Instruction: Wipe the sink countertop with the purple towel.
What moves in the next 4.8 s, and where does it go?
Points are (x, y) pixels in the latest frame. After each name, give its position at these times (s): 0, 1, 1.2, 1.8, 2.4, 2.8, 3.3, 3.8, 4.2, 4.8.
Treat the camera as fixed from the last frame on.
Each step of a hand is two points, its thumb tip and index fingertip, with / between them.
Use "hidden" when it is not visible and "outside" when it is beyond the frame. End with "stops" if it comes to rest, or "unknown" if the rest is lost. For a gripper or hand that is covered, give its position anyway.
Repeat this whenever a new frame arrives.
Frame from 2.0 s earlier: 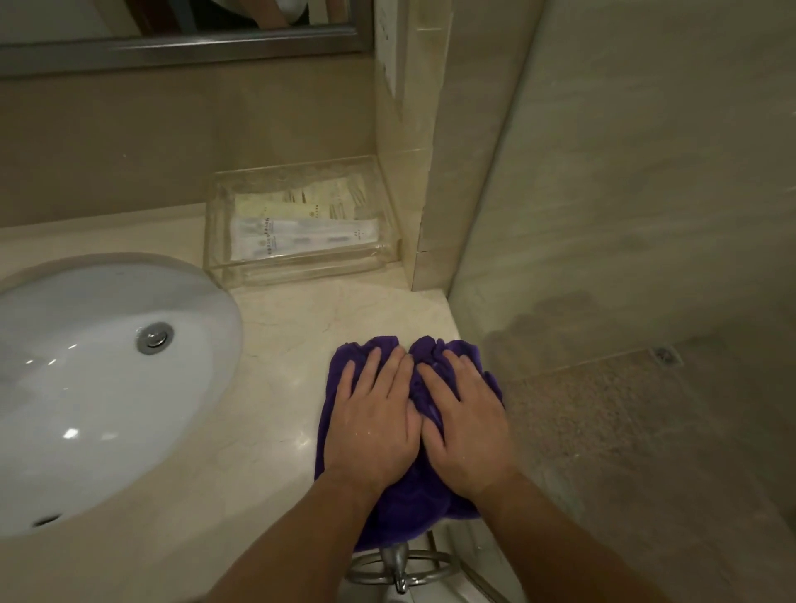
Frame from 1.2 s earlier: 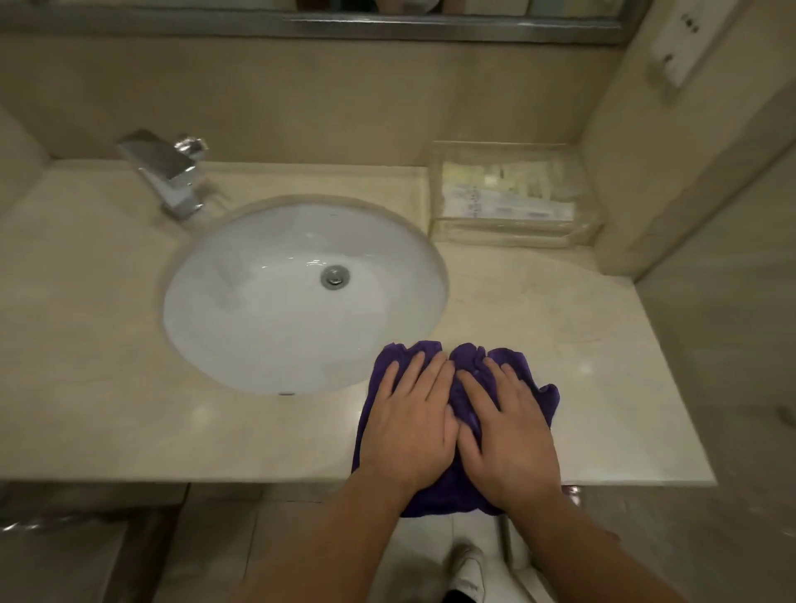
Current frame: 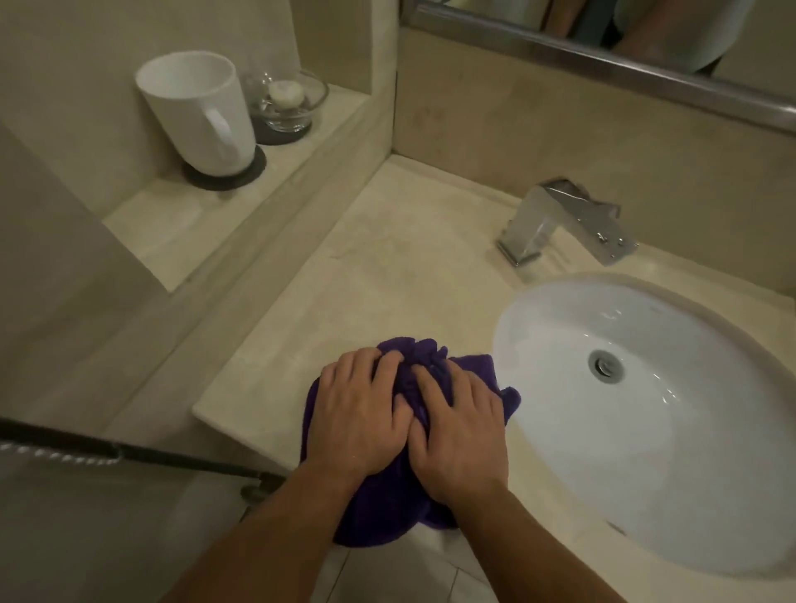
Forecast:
purple towel: (405, 438) (420, 241) (421, 219) (421, 205) (431, 257) (426, 299) (400, 395) (379, 455) (459, 499) outside
left hand: (394, 396)/(391, 362) (412, 207)/(414, 195) (413, 186)/(414, 175) (417, 167)/(414, 167) (427, 221)/(428, 208) (424, 262)/(425, 244) (401, 350)/(410, 325) (375, 414)/(388, 381) (453, 465)/(456, 426) outside/(776, 597)
right hand: (413, 405)/(421, 371) (425, 214)/(435, 201) (425, 190)/(435, 184) (430, 177)/(437, 168) (439, 228)/(449, 211) (437, 271)/(449, 253) (412, 368)/(433, 343) (386, 433)/(412, 400) (467, 491)/(487, 447) outside

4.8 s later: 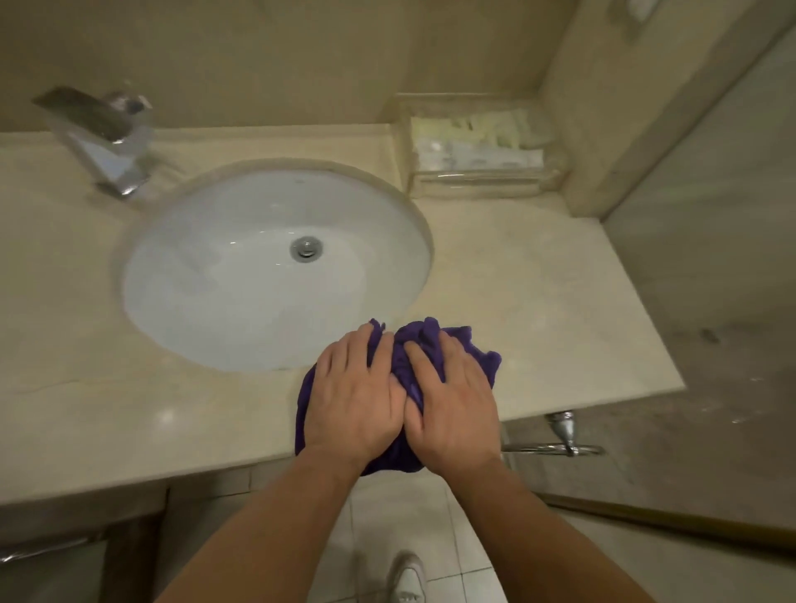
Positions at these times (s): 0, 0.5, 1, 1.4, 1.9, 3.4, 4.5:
purple towel: (400, 393) (561, 373) (600, 363) (531, 359) (379, 387) outside outside
left hand: (385, 373)/(381, 345) (564, 333)/(548, 311) (611, 320)/(596, 299) (527, 317)/(513, 290) (359, 362)/(353, 330) outside outside
right hand: (405, 385)/(415, 347) (574, 350)/(579, 320) (619, 340)/(623, 313) (542, 326)/(537, 299) (376, 364)/(378, 332) outside outside/(3, 135)

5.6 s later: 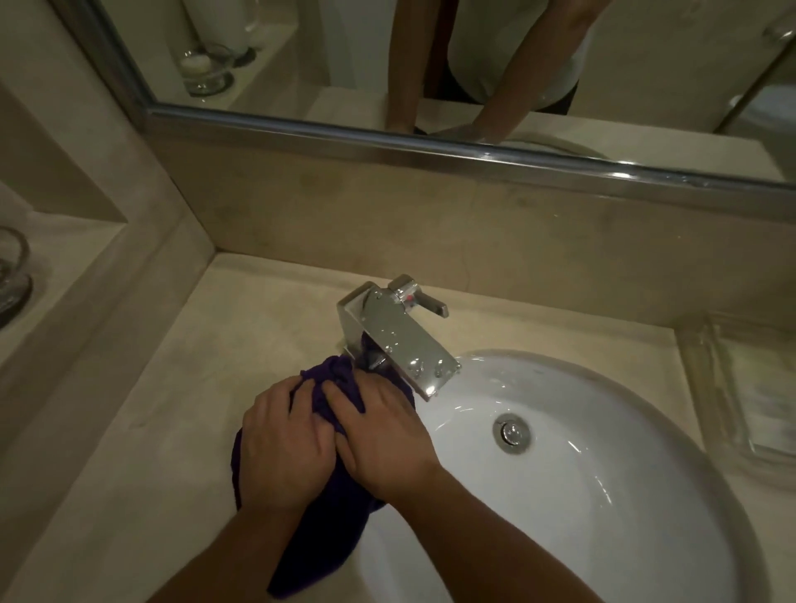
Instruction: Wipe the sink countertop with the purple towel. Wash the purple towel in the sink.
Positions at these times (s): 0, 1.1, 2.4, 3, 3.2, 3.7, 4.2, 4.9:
purple towel: (323, 460) (484, 348) (495, 340) (593, 365) (609, 373) (483, 342) (460, 381) (459, 471)
left hand: (312, 413)/(309, 389) (473, 346)/(449, 320) (473, 332)/(465, 309) (586, 355)/(578, 332) (599, 359)/(599, 337) (460, 336)/(453, 320) (430, 392)/(423, 395) (428, 491)/(423, 418)
right hand: (328, 421)/(329, 384) (486, 341)/(475, 309) (485, 330)/(484, 312) (592, 364)/(597, 337) (614, 366)/(620, 346) (475, 340)/(475, 311) (446, 394)/(428, 363) (477, 456)/(465, 419)

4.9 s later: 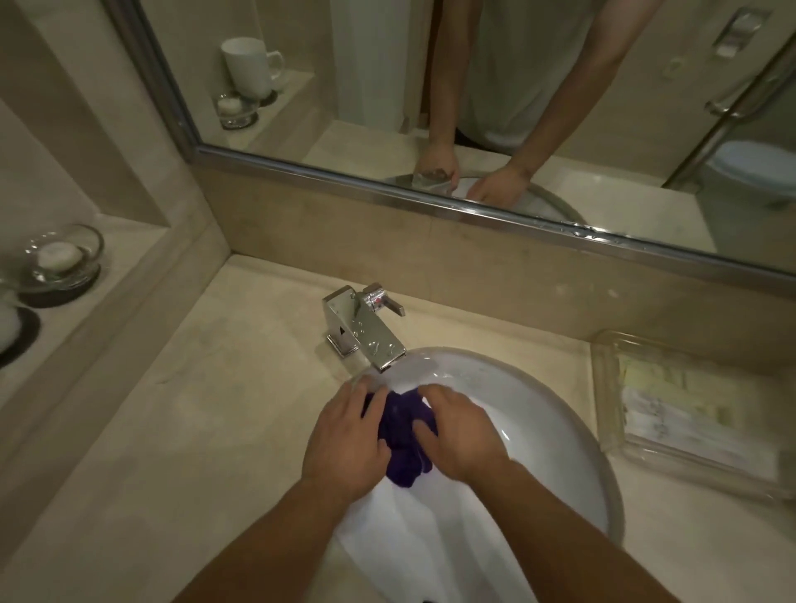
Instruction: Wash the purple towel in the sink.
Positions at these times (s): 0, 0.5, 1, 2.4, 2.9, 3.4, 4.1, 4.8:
purple towel: (403, 431) (407, 431) (420, 425) (398, 440) (408, 455) (410, 453) (408, 440) (401, 411)
left hand: (378, 444)/(381, 392) (388, 426)/(371, 375) (406, 426)/(379, 382) (410, 461)/(381, 398) (395, 437)/(385, 410) (394, 429)/(387, 408) (392, 431)/(384, 415) (381, 424)/(359, 394)
right hand: (416, 420)/(412, 395) (408, 345)/(393, 315) (415, 324)/(393, 298) (393, 464)/(377, 403) (394, 438)/(390, 419) (396, 441)/(398, 420) (404, 439)/(401, 410) (409, 436)/(411, 389)

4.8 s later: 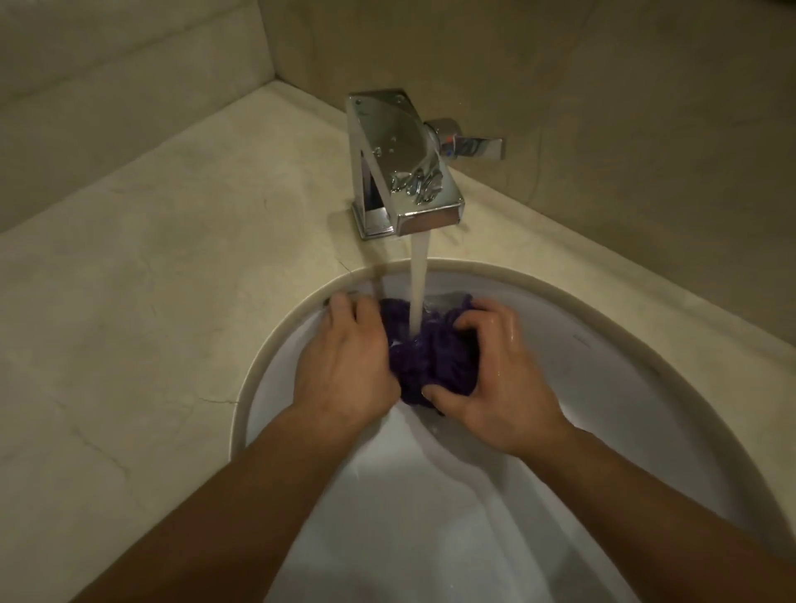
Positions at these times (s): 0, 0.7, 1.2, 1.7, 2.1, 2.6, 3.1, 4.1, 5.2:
purple towel: (425, 352) (430, 406) (433, 401) (431, 388) (433, 409) (439, 401) (432, 349) (433, 378) (425, 387)
left hand: (390, 361)/(372, 306) (416, 344)/(397, 353) (420, 337)/(402, 358) (425, 342)/(411, 325) (426, 359)/(419, 347) (437, 338)/(424, 360) (413, 325)/(384, 319) (434, 355)/(424, 346) (425, 376)/(417, 361)
right hand: (424, 393)/(453, 325) (432, 349)/(435, 357) (430, 339)/(433, 349) (444, 325)/(438, 321) (444, 348)/(439, 353) (453, 331)/(449, 352) (462, 307)/(457, 322) (441, 336)/(439, 353) (448, 350)/(440, 356)

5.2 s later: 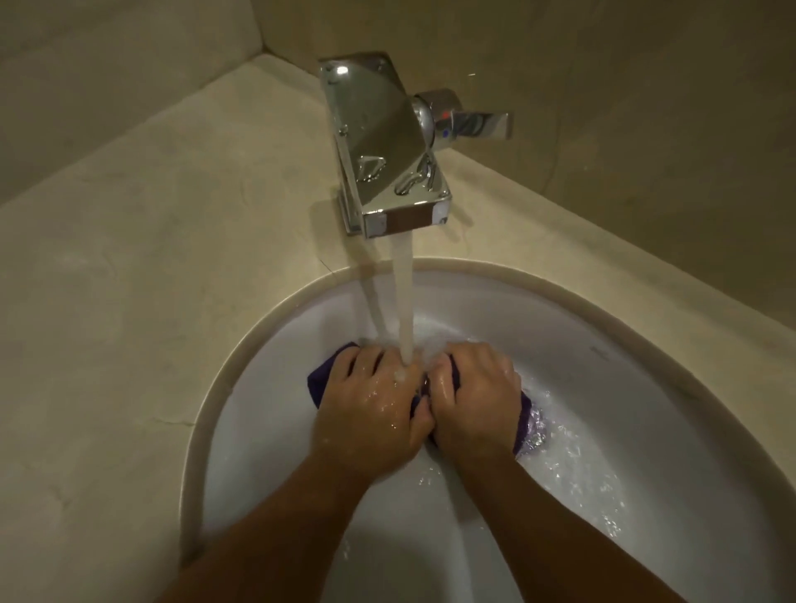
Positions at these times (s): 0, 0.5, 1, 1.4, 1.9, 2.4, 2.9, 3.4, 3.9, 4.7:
purple towel: (420, 398) (431, 394) (433, 395) (431, 395) (422, 386) (418, 411) (430, 410) (427, 419) (430, 368) (433, 420)
left hand: (420, 387)/(413, 367) (431, 374)/(417, 383) (427, 385)/(418, 385) (425, 377)/(409, 380) (388, 365)/(374, 345) (420, 370)/(413, 350) (440, 347)/(425, 366) (406, 370)/(403, 376) (414, 356)/(388, 353) (439, 359)/(414, 362)
right hand: (447, 358)/(439, 363) (455, 341)/(451, 364) (458, 341)/(455, 365) (446, 338)/(446, 364) (464, 389)/(467, 333) (438, 346)/(434, 348) (453, 344)/(450, 364) (447, 349)/(441, 367) (463, 329)/(455, 327) (443, 356)/(446, 361)

